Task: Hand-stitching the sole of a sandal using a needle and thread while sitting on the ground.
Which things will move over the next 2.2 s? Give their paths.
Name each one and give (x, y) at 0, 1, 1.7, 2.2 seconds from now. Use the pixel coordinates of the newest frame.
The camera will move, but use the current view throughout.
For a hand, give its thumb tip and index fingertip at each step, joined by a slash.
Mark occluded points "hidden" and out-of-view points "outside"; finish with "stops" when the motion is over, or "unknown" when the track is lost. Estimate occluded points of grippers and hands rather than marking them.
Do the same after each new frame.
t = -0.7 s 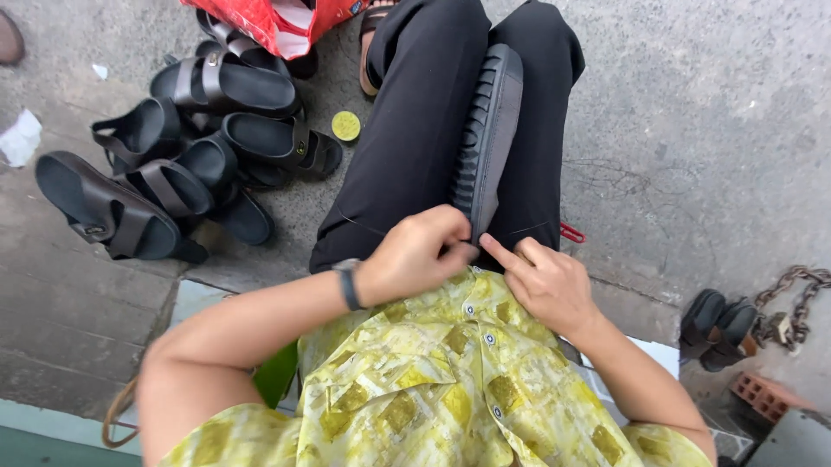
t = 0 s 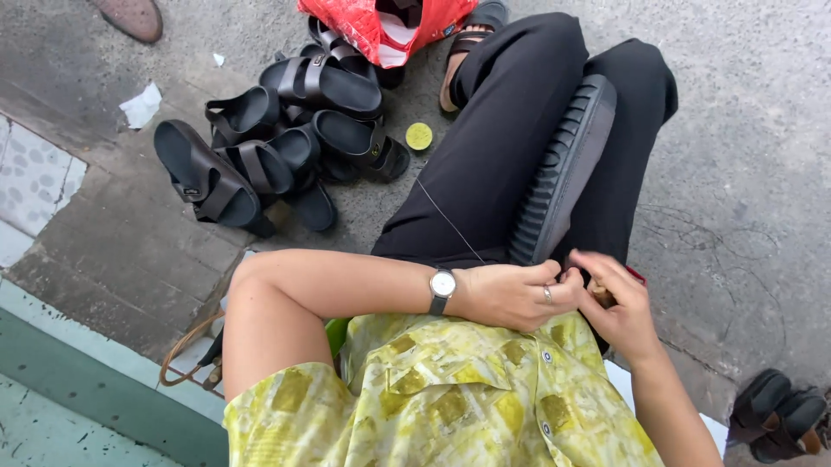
wooden-handled stitching awl: (599, 293) hidden hidden (674, 356)
thin dark thread: (451, 222) (476, 203) (440, 208) (440, 209)
left hand: (550, 299)/(560, 288) (564, 282)/(603, 203) (516, 260)/(508, 265) (515, 256)/(506, 266)
right hand: (571, 286)/(573, 260) (658, 340)/(639, 320) (569, 294)/(558, 272) (645, 344)/(631, 324)

